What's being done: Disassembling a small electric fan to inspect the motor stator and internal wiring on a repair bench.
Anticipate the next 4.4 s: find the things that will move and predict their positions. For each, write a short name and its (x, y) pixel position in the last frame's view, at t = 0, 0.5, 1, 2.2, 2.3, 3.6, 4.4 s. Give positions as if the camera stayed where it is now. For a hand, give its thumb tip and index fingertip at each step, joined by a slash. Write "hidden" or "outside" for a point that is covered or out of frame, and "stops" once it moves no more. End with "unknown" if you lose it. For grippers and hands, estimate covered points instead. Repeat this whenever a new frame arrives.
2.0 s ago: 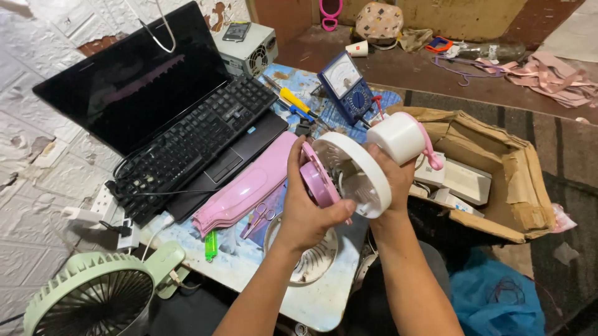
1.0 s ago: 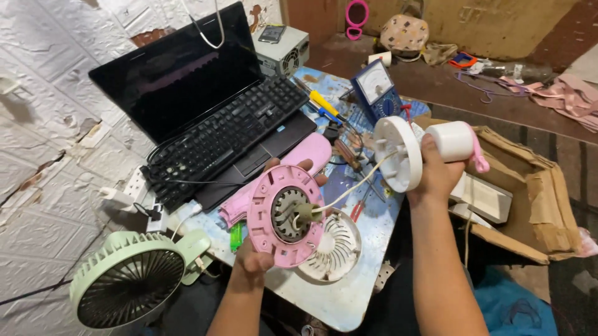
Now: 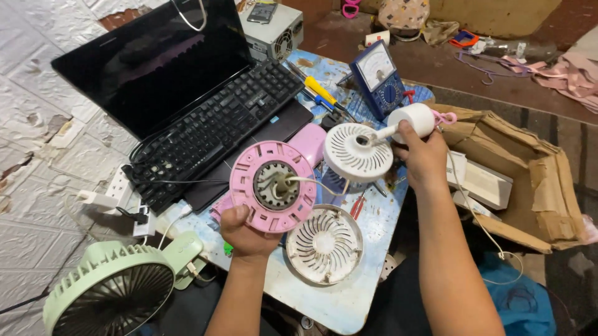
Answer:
pink fan motor housing with stator: (274, 187) (266, 168) (281, 187) (312, 216) (312, 216) (320, 214) (319, 213)
white vented motor cover with center hole: (358, 151) (342, 154) (335, 154) stops
white fan canopy with rod and pink hook: (410, 122) (391, 121) (379, 132) (377, 139) stops
white fan power cord: (322, 186) (305, 162) (317, 190) (333, 220) (333, 219) hidden hidden
left hand: (245, 208)/(250, 159) (241, 187)/(244, 146) (241, 188)/(263, 156) (276, 198)/(317, 186) (276, 198)/(318, 186) (308, 229)/(320, 196) (305, 225)/(323, 207)
right hand: (403, 118)/(417, 120) (390, 124)/(404, 124) (388, 133)/(402, 137) (319, 231)/(326, 210) (320, 229)/(327, 208) (324, 218)/(331, 210) (319, 219)/(324, 210)

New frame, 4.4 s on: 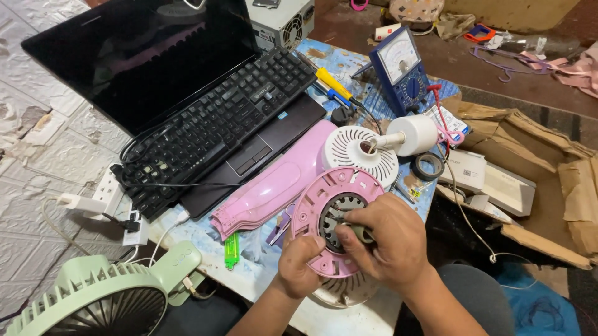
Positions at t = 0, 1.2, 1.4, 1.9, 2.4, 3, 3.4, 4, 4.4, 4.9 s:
pink fan motor housing with stator: (339, 222) (319, 215) (319, 217) (318, 219) (321, 219) (324, 222) (324, 220) (316, 206) (322, 219) (321, 217)
white fan power cord: hidden (349, 223) (348, 234) (343, 252) (352, 239) (352, 240) (350, 236) (346, 203) (349, 242) (351, 229)
left hand: (321, 235)/(342, 214) (315, 257)/(294, 239) (290, 237)/(291, 256) (286, 241)/(318, 202) (288, 238)/(314, 200) (289, 238)/(311, 199) (291, 236)/(310, 199) (305, 223)/(314, 185) (297, 247)/(340, 227) (296, 240)/(317, 199)
right hand: (342, 230)/(347, 219) (361, 223)/(356, 209) (355, 238)/(356, 222) (358, 246)/(349, 240) (366, 246)/(369, 235) (368, 241)/(365, 237) (369, 237)/(361, 233) (361, 203)/(351, 189) (351, 248)/(356, 235) (343, 236)/(371, 225)

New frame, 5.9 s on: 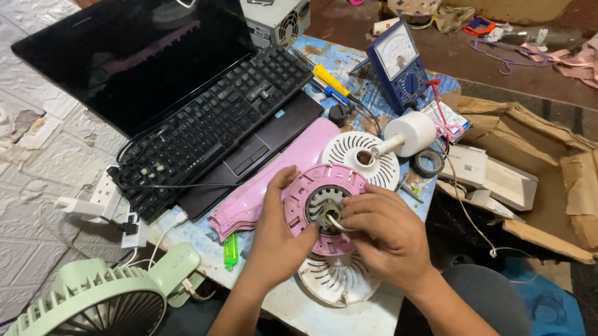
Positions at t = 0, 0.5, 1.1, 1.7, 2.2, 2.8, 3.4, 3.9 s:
left hand: (315, 223)/(295, 171) (321, 234)/(321, 219) (320, 228)/(321, 225) (319, 237)/(319, 224) (314, 220)/(323, 203) (312, 221)/(324, 209) (311, 222)/(326, 209) (312, 220)/(325, 197)
right hand: (343, 229)/(347, 229) (343, 244)/(348, 238) (346, 232)/(348, 225) (345, 230)/(347, 230) (337, 245)/(351, 229) (346, 214)/(337, 201) (354, 212)/(338, 207) (348, 213)/(335, 202)

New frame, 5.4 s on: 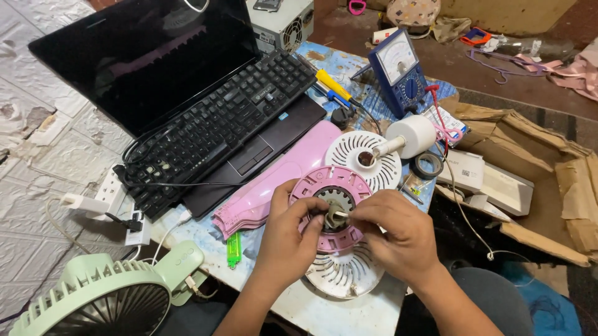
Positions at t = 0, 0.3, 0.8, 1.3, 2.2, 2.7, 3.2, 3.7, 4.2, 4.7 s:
white fan power cord: (342, 215) (342, 213) (342, 220) (346, 222) (344, 228) (339, 222) (344, 221) (348, 223) (356, 223) (360, 221)
left hand: (318, 221)/(326, 209) (327, 228)/(327, 215) (324, 226)/(327, 218) (325, 229)/(323, 221) (329, 238)/(323, 219) (325, 230)/(324, 218) (317, 225)/(322, 215) (311, 226)/(322, 200) (318, 228)/(323, 199) (319, 227)/(332, 203)
right hand: (363, 219)/(351, 219) (366, 215)/(350, 211) (356, 225)/(351, 222) (351, 224)/(359, 222) (352, 234)/(355, 238) (359, 232)/(340, 226) (350, 225)/(355, 224) (346, 239)/(361, 230) (342, 234)/(347, 210) (350, 226)/(358, 201)

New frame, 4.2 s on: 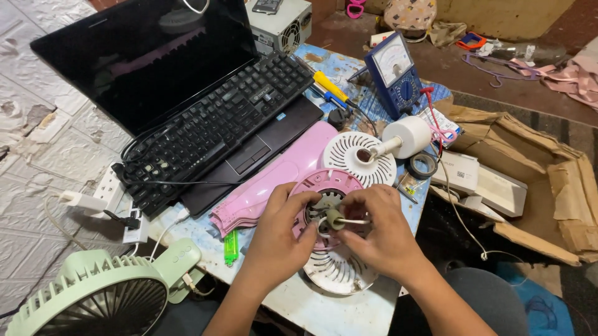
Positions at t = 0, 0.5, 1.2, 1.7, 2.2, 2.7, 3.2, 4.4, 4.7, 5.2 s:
white fan power cord: (352, 221) (356, 219) (356, 215) (341, 219) (340, 217) (340, 217) (341, 210) (339, 205) (336, 204) (332, 210)
left hand: (314, 226)/(319, 197) (316, 225)/(329, 202) (316, 225)/(325, 205) (314, 223)/(333, 198) (317, 214)/(329, 205) (315, 214)/(323, 201) (318, 219)/(325, 191) (323, 225)/(331, 204) (326, 223)/(328, 197) (317, 223)/(338, 192)
right hand: (338, 232)/(344, 209) (346, 225)/(354, 200) (351, 222)/(359, 189) (347, 222)/(353, 210) (346, 229)/(350, 219) (345, 231)/(350, 228) (350, 211)/(350, 210) (346, 202)/(344, 191) (342, 200)/(348, 195) (337, 200)/(343, 199)

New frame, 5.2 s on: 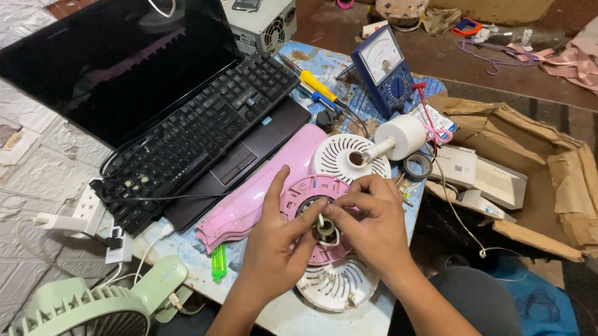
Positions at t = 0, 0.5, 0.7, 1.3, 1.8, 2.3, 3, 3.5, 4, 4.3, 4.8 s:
pink fan motor housing with stator: (317, 218) (319, 218) (314, 220) (319, 219) (319, 219) (319, 219) (320, 203) (331, 184) (324, 242) (323, 246) (320, 251)
white vented motor cover with center hole: (352, 161) (352, 161) (352, 161) (352, 161) (352, 161) (352, 161) (352, 161) (352, 161) (352, 161) (352, 161) (363, 169)
white fan canopy with rod and pink hook: (400, 137) (400, 137) (400, 137) (400, 137) (400, 137) (400, 137) (400, 137) (400, 137) (400, 137) (387, 133) (395, 133)
white fan power cord: (321, 220) (336, 210) (346, 209) (346, 209) (346, 209) (346, 209) (346, 209) (346, 209) (346, 209) (346, 209) (352, 225)
left hand: (306, 235)/(326, 203) (309, 233)/(321, 214) (307, 231)/(317, 216) (290, 257)/(287, 232) outside (284, 301)/(274, 273) (288, 203)/(279, 173) (305, 177)/(296, 147) (301, 266)/(285, 227) (297, 265)/(300, 244) (291, 256)/(296, 241)
right hand: (327, 208)/(333, 208) (354, 199)/(352, 194) (405, 177)/(402, 177) (452, 184)/(449, 183) (481, 302)/(485, 303) (413, 261)/(406, 244) (370, 225)/(362, 214) (395, 197)/(383, 190) (414, 210)/(408, 208) (386, 163)/(369, 134) (399, 131)/(392, 119)

